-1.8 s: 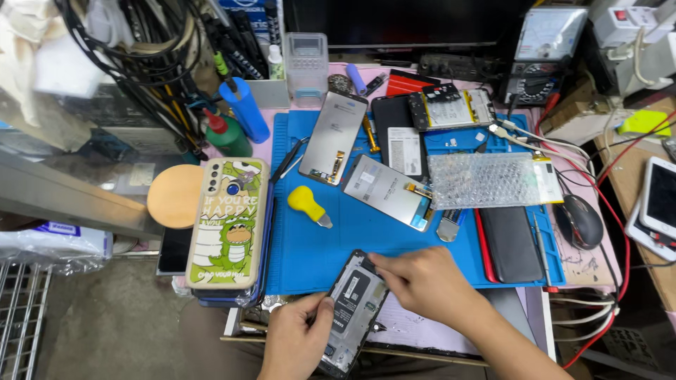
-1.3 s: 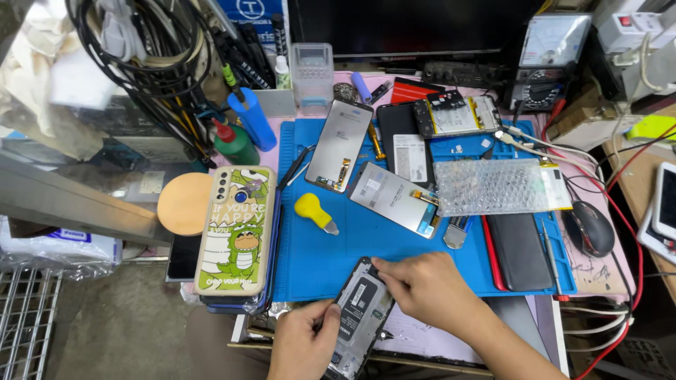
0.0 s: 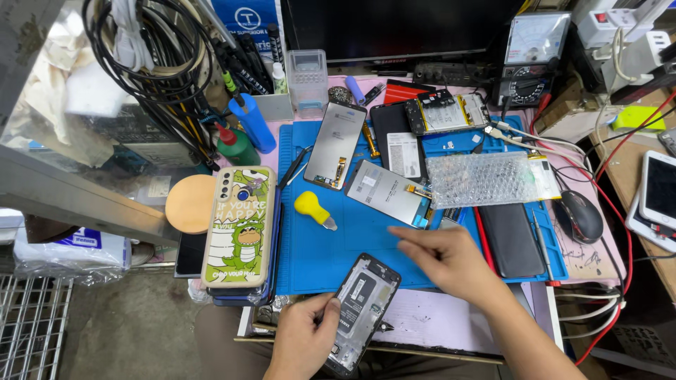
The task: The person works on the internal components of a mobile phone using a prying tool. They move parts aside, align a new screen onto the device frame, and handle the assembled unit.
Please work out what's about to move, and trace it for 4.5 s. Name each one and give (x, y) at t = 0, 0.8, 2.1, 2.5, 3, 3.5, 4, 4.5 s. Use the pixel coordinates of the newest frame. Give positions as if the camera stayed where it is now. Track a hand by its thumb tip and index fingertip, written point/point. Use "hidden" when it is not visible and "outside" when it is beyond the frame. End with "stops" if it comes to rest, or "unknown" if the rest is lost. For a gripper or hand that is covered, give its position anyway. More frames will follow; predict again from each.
Samsung phone body with exposed battery: (361, 312) (388, 306) (389, 268) (393, 262) (394, 266) (403, 296) (404, 302) (405, 311)
metal tweezers used for prying: hidden (441, 289) (446, 318) (453, 319) (450, 309) (446, 296) (442, 284) (437, 271)
left hand: (335, 302)/(341, 292) (397, 259)/(395, 237) (380, 309)/(331, 238) (384, 298)/(338, 221) (373, 286)/(343, 222) (376, 299)/(368, 223) (374, 281)/(365, 237) (368, 260)/(369, 255)
right hand: (404, 250)/(393, 233) (420, 253)/(410, 263) (459, 284)/(443, 268) (444, 268)/(439, 285) (445, 282)/(432, 273) (432, 300)/(420, 301) (431, 298)/(419, 303) (432, 287)/(426, 286)

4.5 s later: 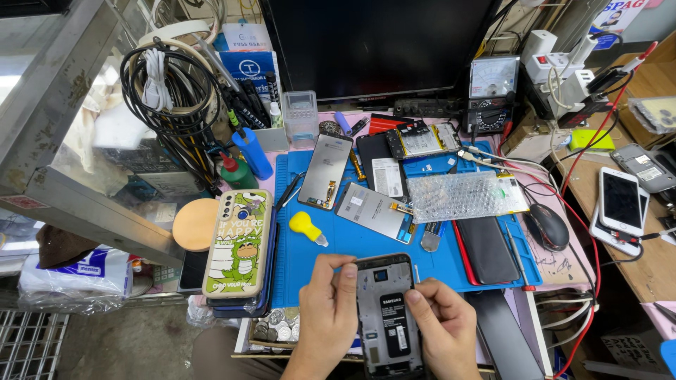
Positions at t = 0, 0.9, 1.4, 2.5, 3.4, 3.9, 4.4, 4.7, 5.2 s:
Samsung phone body with exposed battery: (388, 316) (378, 327) (368, 323) (355, 327) stops
left hand: (351, 267)/(352, 264) (366, 329)/(351, 282) (359, 317)/(337, 272) (351, 313)/(347, 274) stops
right hand: (413, 294)/(408, 294) (402, 293)/(397, 285) (401, 307)/(404, 269) (400, 303)/(383, 281) (400, 298)/(379, 280) (395, 295)/(370, 274) (387, 290)/(365, 274) (387, 290)/(362, 272) (379, 275)/(358, 270)

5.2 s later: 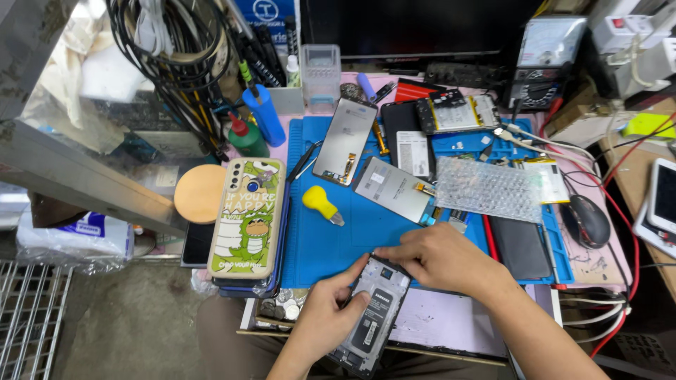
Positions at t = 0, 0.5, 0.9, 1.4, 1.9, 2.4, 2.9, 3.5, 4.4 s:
Samsung phone body with exposed battery: (370, 315) (385, 306) (400, 323) (401, 329) (402, 341) (398, 337) (377, 317) (396, 308) (355, 269)
metal tweezers used for prying: hidden hidden (445, 360) hidden hidden hidden (431, 305) (456, 313) (436, 336)
left hand: (368, 297)/(366, 256) (372, 298)/(357, 250) (367, 277)/(375, 262) (371, 275)/(371, 274) (360, 295)/(371, 292) (382, 317)/(377, 275) (368, 315)/(346, 261) (365, 304)/(335, 246) (352, 318)/(336, 269)
right hand: (402, 261)/(380, 254) (413, 296)/(398, 291) (420, 307)/(406, 305) (422, 314)/(408, 307) (425, 326)/(407, 314) (424, 325)/(408, 326) (420, 320)/(407, 310) (447, 340)/(445, 325) (416, 330)/(395, 287)

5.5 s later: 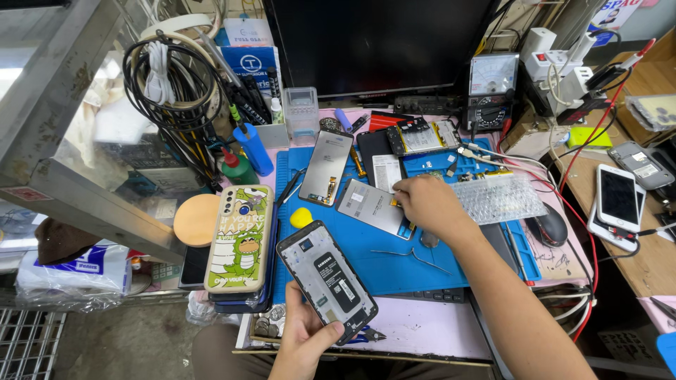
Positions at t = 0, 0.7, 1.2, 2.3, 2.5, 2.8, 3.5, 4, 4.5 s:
Samsung phone body with exposed battery: (327, 282) (325, 277) (327, 273) (342, 275) (333, 289) (340, 277) (368, 264) (359, 262) (346, 259)
replacement phone screen: (374, 208) (373, 205) (430, 227) (461, 236) (440, 278) (445, 245) (410, 231) (384, 240) (371, 242)
left hand: (339, 325)/(315, 274) (331, 323)/(307, 261) (344, 320)/(309, 259) (349, 301)/(313, 265) (347, 312)/(297, 280) (350, 302)/(295, 273) (360, 306)/(315, 256) (361, 297)/(366, 277) (368, 292)/(371, 277)
right hand: (395, 195)/(395, 189) (392, 197)/(395, 197) (466, 219)/(423, 210) (469, 238)/(456, 213) (445, 266)/(416, 249) (449, 239)/(427, 214) (387, 270)/(400, 204) (386, 301)/(381, 208) (366, 298)/(361, 215)

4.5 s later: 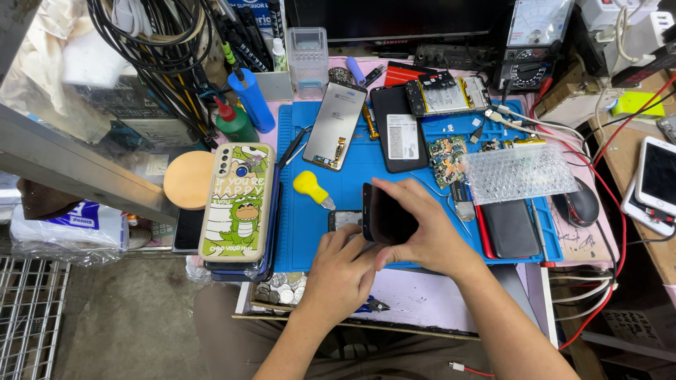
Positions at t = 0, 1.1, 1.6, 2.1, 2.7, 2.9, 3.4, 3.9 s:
Samsung phone body with exposed battery: (354, 227) (377, 231) (378, 231) (380, 230) (382, 230) (381, 229) (386, 231) (374, 236)
replacement phone screen: (388, 215) (428, 207) (447, 202) (454, 209) (466, 208) (456, 210) (427, 224) (374, 232)
left hand: (377, 263)/(380, 248) (375, 264)/(390, 245) (372, 265)/(391, 247) (375, 270)/(389, 245) (379, 267)/(387, 248) (379, 268)/(386, 252) (365, 252)/(369, 208) (355, 268)/(359, 186)
right hand: (376, 272)/(374, 181) (421, 248)/(421, 162) (448, 243)/(442, 164) (455, 254)/(449, 168) (472, 249)/(459, 166) (452, 219)/(451, 170) (422, 278)/(415, 181) (375, 283)/(378, 193)

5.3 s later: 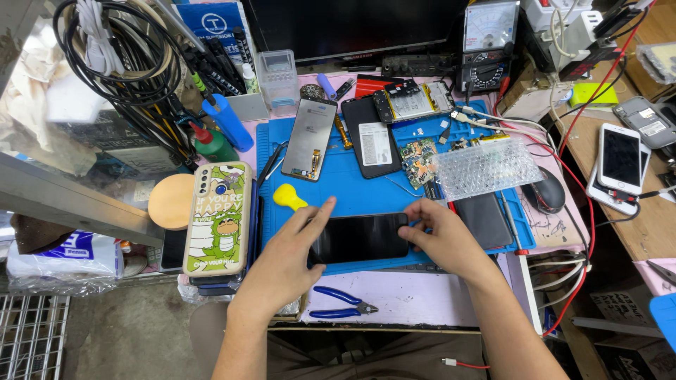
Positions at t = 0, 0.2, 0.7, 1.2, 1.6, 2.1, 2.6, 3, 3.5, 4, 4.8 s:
Samsung phone body with exposed battery: (358, 240) (364, 231) (360, 256) (356, 278) (358, 283) (361, 280) (358, 283) (367, 257) (381, 249) (382, 250) (378, 258)
replacement phone screen: (358, 237) (364, 232) (360, 259) (356, 278) (358, 283) (361, 280) (358, 283) (367, 257) (381, 249) (382, 250) (378, 258)
left hand: (324, 270)/(334, 198) (319, 258)/(319, 197) (310, 257)/(309, 226) (326, 260)/(326, 236) (325, 264)/(327, 243) (322, 256)/(331, 238) (320, 252)/(329, 240) (333, 258)/(314, 216) (358, 294)/(345, 243) (374, 316)/(375, 278) (336, 286)/(314, 231)
right hand: (401, 233)/(405, 219) (415, 237)/(418, 223) (411, 275)/(408, 248) (380, 277)/(380, 250) (381, 278)/(376, 257) (385, 270)/(385, 243) (386, 268)/(373, 253) (405, 242)/(345, 247) (424, 242)/(367, 235) (422, 243)/(372, 235) (418, 249)/(361, 246)

